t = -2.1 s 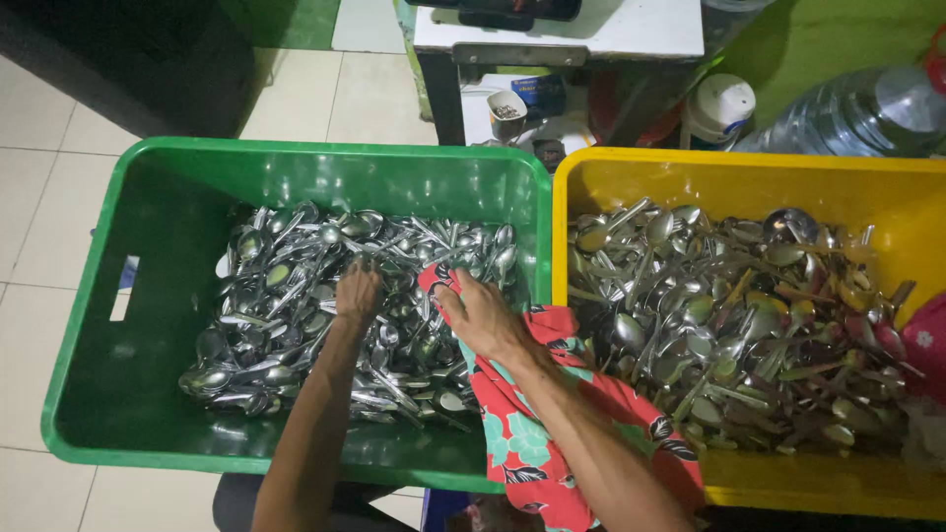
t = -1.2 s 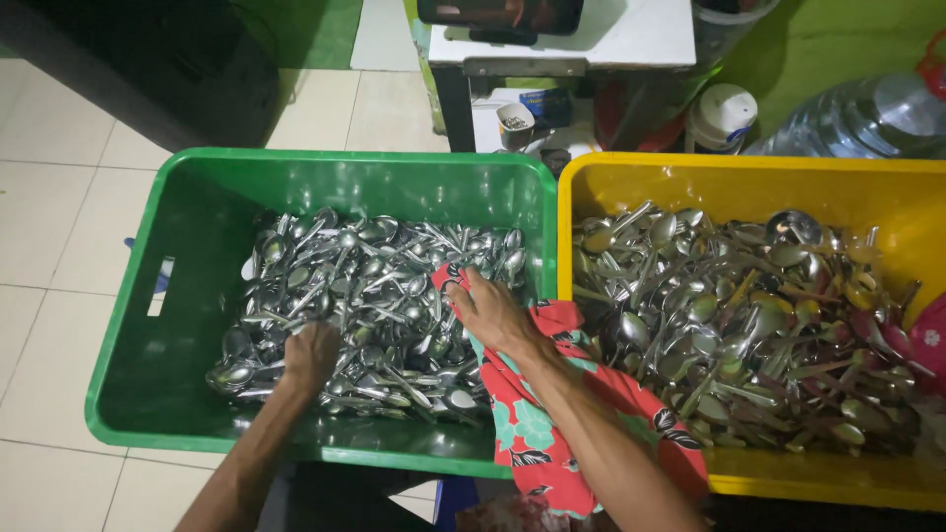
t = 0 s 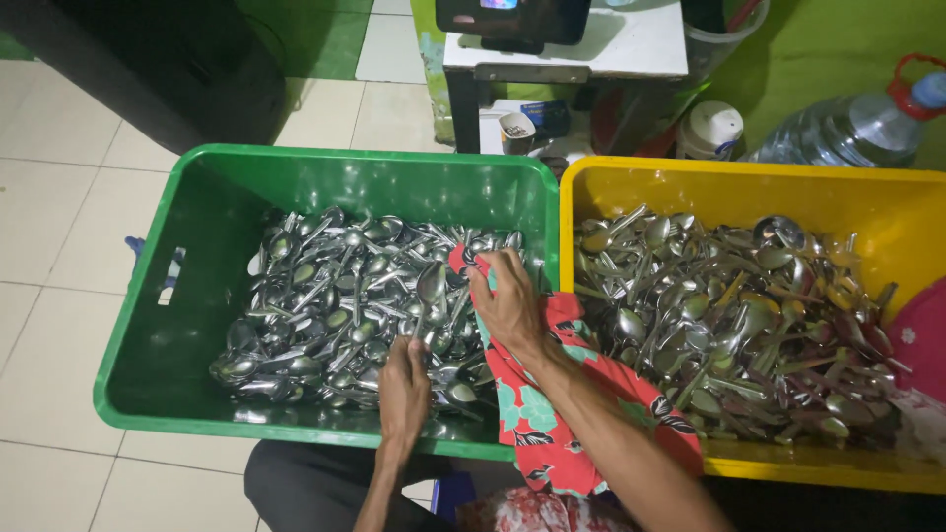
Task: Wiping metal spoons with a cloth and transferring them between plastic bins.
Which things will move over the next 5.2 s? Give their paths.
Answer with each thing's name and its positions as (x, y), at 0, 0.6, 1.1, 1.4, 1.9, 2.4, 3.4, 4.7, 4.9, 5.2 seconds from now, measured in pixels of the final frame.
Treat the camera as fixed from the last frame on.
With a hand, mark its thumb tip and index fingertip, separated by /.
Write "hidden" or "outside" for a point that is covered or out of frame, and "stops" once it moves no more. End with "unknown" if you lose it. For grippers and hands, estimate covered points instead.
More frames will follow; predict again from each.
metal spoon: (426, 300) (438, 311) (439, 316) (448, 315) (449, 315) (429, 323) (452, 320) (440, 299) (414, 287) (425, 285)
left hand: (415, 342)/(427, 354) (428, 348)/(439, 360) (432, 345)/(446, 359) (437, 349)/(450, 364) (407, 346)/(431, 349) (418, 345)/(436, 350) (446, 373)/(445, 352) (418, 343)/(434, 359) (402, 340)/(421, 351) (412, 339)/(432, 344)
right hand: (472, 274)/(479, 260) (450, 298)/(448, 298) (457, 290)/(459, 282) (468, 284)/(474, 278) (483, 266)/(485, 262) (438, 311)/(434, 302) (479, 271)/(483, 265) (444, 301)/(434, 291) (431, 301)/(437, 310) (462, 284)/(472, 289)

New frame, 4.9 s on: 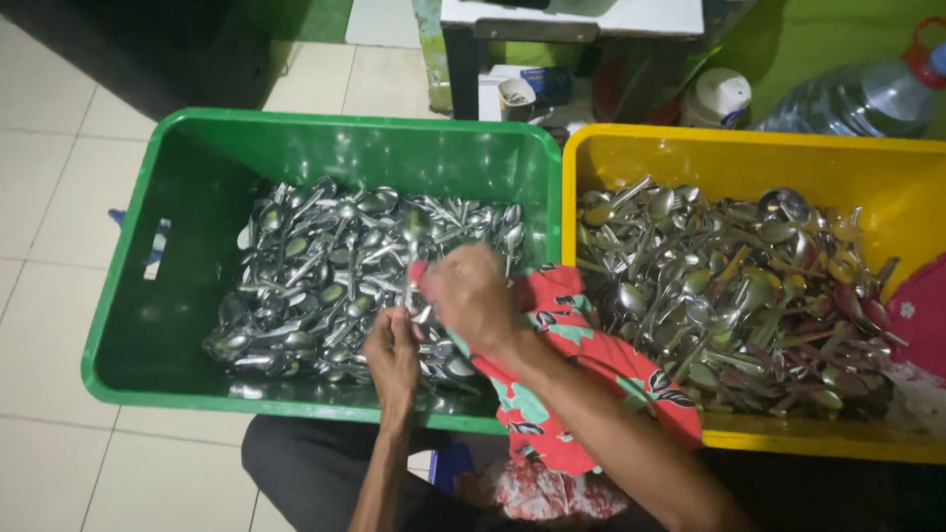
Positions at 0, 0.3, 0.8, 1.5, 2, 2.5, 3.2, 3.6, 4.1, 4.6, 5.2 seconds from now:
red floral cloth: (565, 372) (544, 368) (542, 369) (551, 371) (554, 375) (534, 366) (561, 357) (540, 350) (538, 374) (539, 366) (524, 363)
metal spoon: (411, 259) (422, 257) (450, 251) (451, 272) (483, 261) (492, 203) hidden hidden (472, 288) (493, 262) (403, 251)
left hand: (399, 312)/(419, 324) (409, 312)/(430, 317) (440, 312)/(450, 323) (445, 302)/(460, 305) (462, 316)/(483, 324) (410, 288)/(415, 311) (443, 307)/(453, 318) (416, 288)/(424, 290) (487, 326)/(476, 359) (478, 331)/(475, 364) (418, 284)/(439, 285)
right hand: (429, 272)/(435, 282) (461, 256)/(470, 261) (442, 267)/(449, 262) (436, 271)/(439, 281) (476, 228)/(479, 237) (481, 228)/(484, 220) (462, 362)/(468, 352) (473, 466)/(493, 447) (466, 267)/(480, 300) (506, 187)/(508, 215) (444, 312)/(423, 270)

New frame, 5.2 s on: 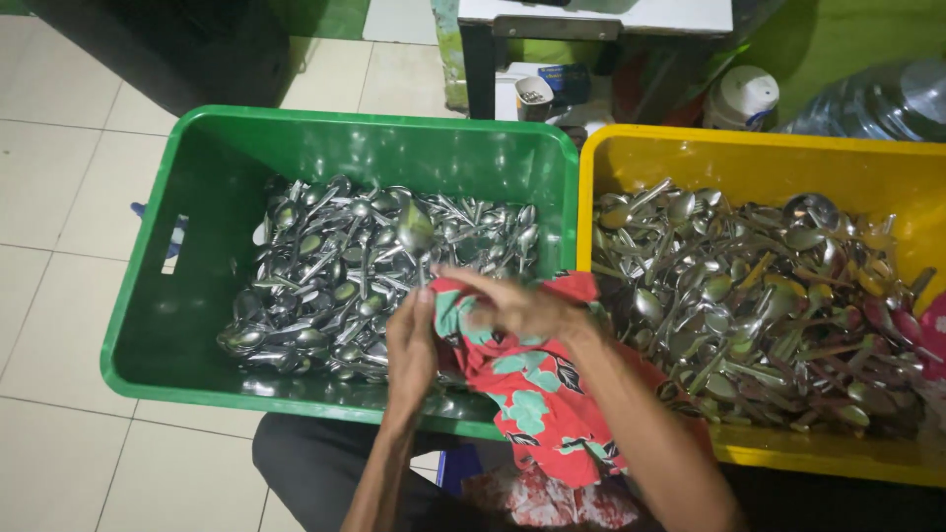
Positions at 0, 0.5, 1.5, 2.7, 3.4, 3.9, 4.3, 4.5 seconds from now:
red floral cloth: (540, 372) (565, 364) (570, 368) (565, 393) (516, 378) (547, 351) (553, 363) (563, 369)
metal spoon: (420, 254) (442, 296) (443, 243) hidden hidden hidden hidden hidden
left hand: (434, 288)/(455, 289) (430, 318)/(455, 341) (464, 286)/(463, 269) (530, 350)/(540, 357) (482, 265)/(485, 240) (540, 417)/(528, 422) (414, 296)/(414, 299) (406, 296)/(405, 302)
right hand: (460, 320)/(440, 273) (435, 277)/(433, 248) (430, 275)/(436, 307) (585, 295)/(575, 307) (516, 363)/(516, 345) (490, 229)/(485, 191) (486, 251)/(484, 240) (491, 239)/(482, 244)

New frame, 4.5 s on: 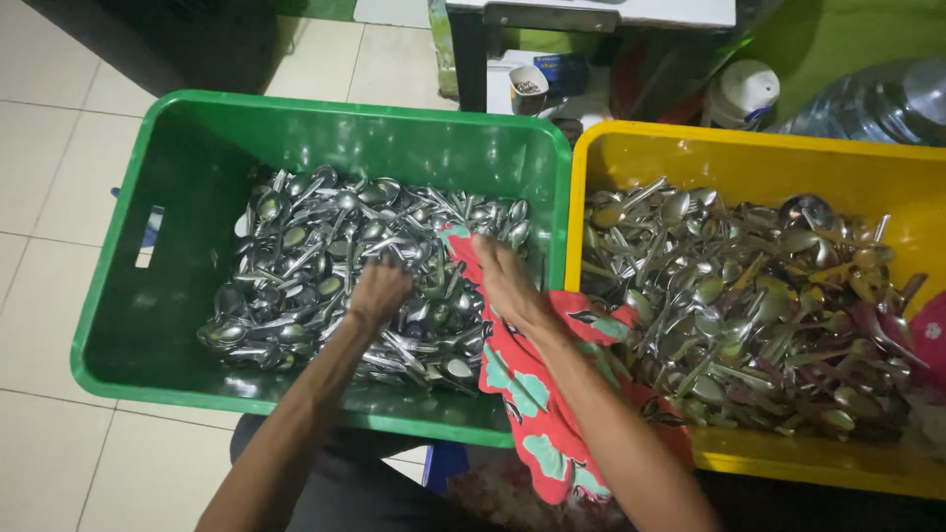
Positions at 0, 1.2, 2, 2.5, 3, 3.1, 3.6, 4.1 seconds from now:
red floral cloth: (550, 366) (546, 364) (535, 376) (528, 367) (535, 372) (533, 374) (549, 380) (553, 381)
metal spoon: hidden (393, 311) (397, 281) (441, 216) (386, 236) (373, 222) (434, 289) (438, 285)
left hand: (392, 287)/(390, 293) (350, 312)/(356, 330) (375, 274)/(385, 271) (477, 304)/(465, 325) (392, 240)/(423, 244) (374, 241)/(400, 244) (440, 295)/(447, 304) (427, 292)/(445, 313)
right hand: (476, 232)/(468, 236) (466, 246)/(464, 242) (435, 303)/(437, 302) (462, 250)/(464, 253) (438, 284)/(436, 277) (435, 289)/(433, 272) (438, 273)/(441, 275) (448, 270)/(449, 269)

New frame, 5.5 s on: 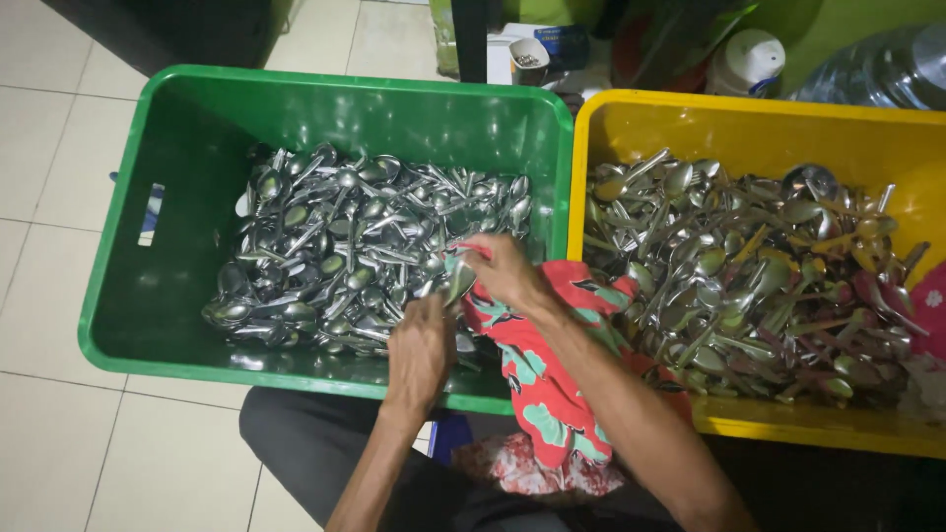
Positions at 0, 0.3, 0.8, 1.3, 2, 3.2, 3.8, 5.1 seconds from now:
red floral cloth: (553, 355) (551, 360) (560, 359) (556, 353) (547, 344) (520, 343) (523, 334) (556, 362)
metal spoon: (455, 288) (446, 313) (416, 261) (431, 276) hidden hidden hidden hidden
metal spoon: hidden hidden hidden hidden hidden hidden (343, 225) (445, 280)
left hand: (456, 310)/(447, 302) (433, 268)/(449, 261) (389, 233)/(408, 218) (403, 237)/(418, 228) (440, 243)/(450, 239) (453, 257)/(462, 256) (338, 232)/(340, 242) (419, 319)/(441, 330)
right hand: (464, 260)/(461, 257) (445, 274)/(470, 278) (428, 294)/(425, 289) (443, 274)/(431, 289) (471, 252)/(459, 235) (450, 269)/(448, 245) (465, 257)/(474, 284) (471, 244)/(466, 226)

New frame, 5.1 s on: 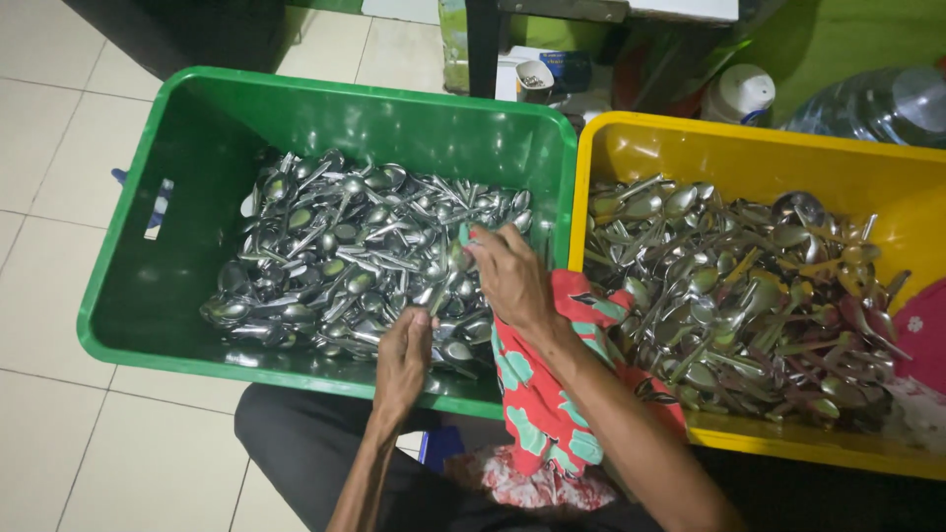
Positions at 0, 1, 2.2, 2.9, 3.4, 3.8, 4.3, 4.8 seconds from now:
red floral cloth: (554, 362) (554, 360) (548, 356) (532, 352) (535, 350) (541, 355) (542, 357) (548, 364)
metal spoon: (448, 281) (458, 286) (451, 274) (451, 245) (458, 231) (460, 239) (474, 240) (485, 257)
left hand: (421, 318)/(442, 330) (428, 317)/(444, 334) (431, 317)/(440, 328) (450, 297)/(464, 311) (458, 289)/(473, 304) (471, 295)/(483, 312) (470, 293)/(481, 310) (499, 284)/(511, 294)
right hand: (475, 245)/(471, 228) (490, 232)/(484, 231) (478, 229)/(489, 238) (471, 240)/(466, 244) (505, 262)/(507, 283) (485, 263)/(493, 257) (464, 276)/(485, 285) (480, 257)/(481, 262)

